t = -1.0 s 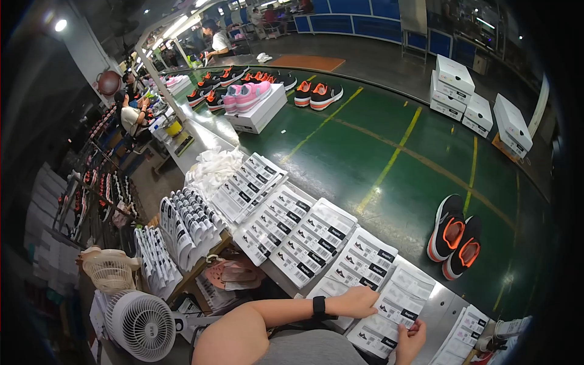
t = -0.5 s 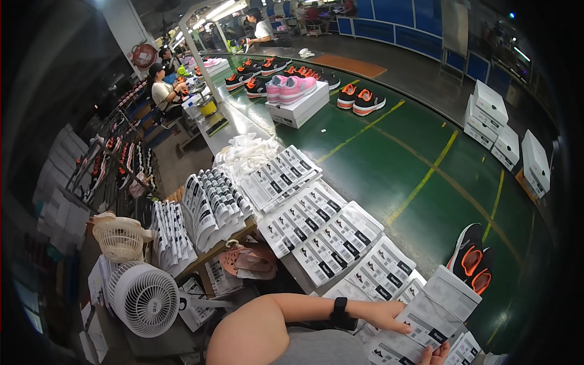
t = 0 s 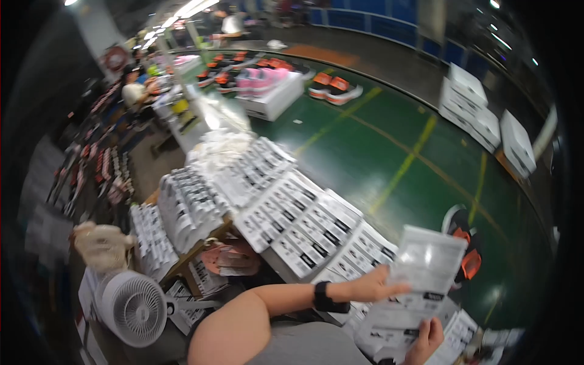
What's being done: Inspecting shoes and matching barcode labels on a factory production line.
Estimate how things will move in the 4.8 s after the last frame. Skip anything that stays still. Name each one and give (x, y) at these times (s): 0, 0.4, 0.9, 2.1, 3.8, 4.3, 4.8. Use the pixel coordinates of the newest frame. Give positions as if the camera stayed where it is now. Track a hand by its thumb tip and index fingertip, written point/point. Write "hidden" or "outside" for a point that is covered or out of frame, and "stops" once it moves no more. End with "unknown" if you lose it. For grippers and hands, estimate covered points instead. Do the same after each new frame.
rubber-banded stack of label sheets: (412, 294) (395, 269) (398, 286) (390, 296) stops
barcode shoe label: (415, 299) (445, 288) (441, 301) (489, 255) hidden hidden hidden
left hand: (405, 286)/(411, 278) (395, 266)/(400, 258) (403, 289)/(409, 281) (354, 275)/(355, 272) unknown
right hand: (423, 320)/(425, 315) (415, 328)/(427, 315) (430, 313)/(438, 310) (480, 264)/(491, 278) (407, 258)/(400, 253) stops

